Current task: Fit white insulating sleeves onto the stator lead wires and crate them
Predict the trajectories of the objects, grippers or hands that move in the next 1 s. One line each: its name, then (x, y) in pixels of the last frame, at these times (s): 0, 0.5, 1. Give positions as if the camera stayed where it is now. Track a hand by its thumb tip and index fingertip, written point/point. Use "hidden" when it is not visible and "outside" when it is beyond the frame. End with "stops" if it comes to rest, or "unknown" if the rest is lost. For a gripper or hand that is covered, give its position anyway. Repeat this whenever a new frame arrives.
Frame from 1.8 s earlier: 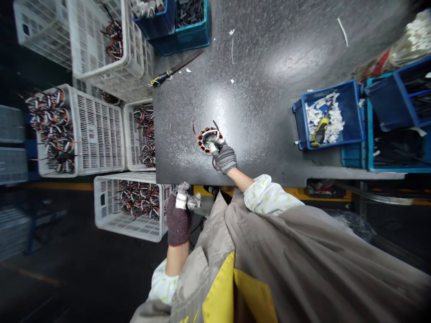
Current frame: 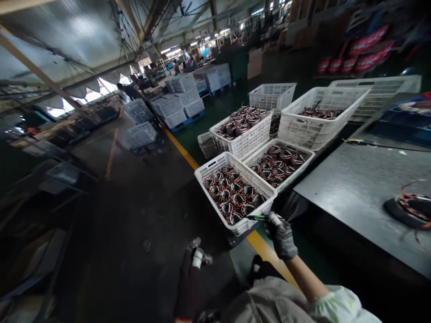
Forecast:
green marker pen: (259, 217) (224, 198) (235, 194)
right hand: (266, 216)/(268, 225) (228, 189)/(229, 201) (240, 189)/(237, 198)

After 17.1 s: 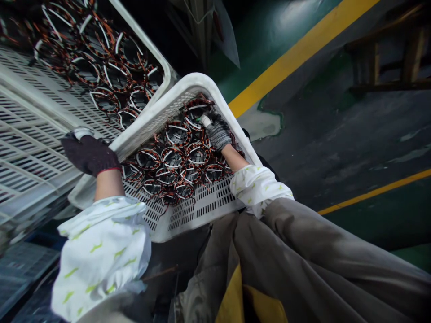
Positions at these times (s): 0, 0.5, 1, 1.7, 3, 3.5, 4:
green marker pen: hidden (215, 163) (324, 166) hidden hidden hidden hidden

